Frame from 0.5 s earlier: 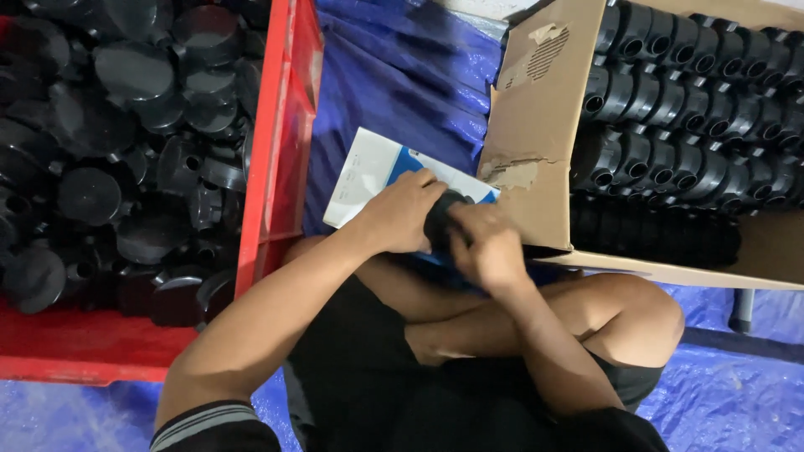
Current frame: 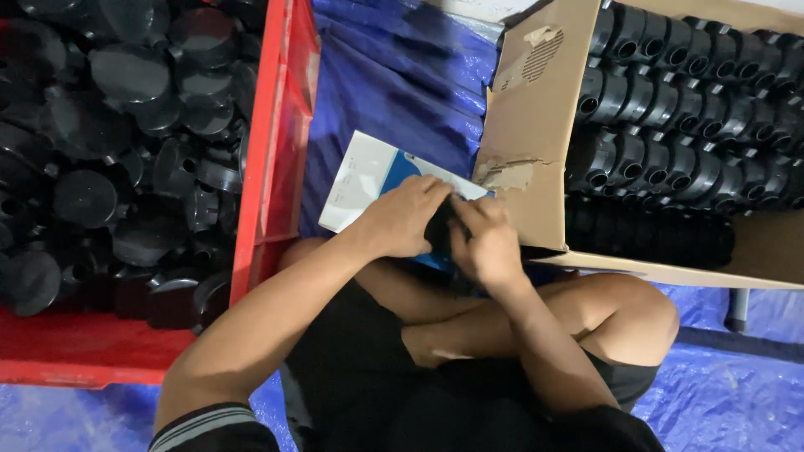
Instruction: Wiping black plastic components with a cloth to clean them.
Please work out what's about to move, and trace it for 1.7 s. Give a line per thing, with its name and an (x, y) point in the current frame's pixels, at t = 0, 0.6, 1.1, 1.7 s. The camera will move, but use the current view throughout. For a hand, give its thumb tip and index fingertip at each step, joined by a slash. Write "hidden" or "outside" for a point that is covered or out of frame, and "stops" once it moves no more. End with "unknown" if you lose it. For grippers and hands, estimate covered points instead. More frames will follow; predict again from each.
round black plastic component: (440, 222) (434, 228) (424, 218) (413, 181)
left hand: (426, 244)/(449, 189) (416, 242)/(452, 184) (388, 220)/(424, 184) (433, 192)/(418, 141)
right hand: (454, 224)/(452, 201) (437, 231)/(429, 214) (447, 212)/(442, 197) (418, 232)/(443, 179)

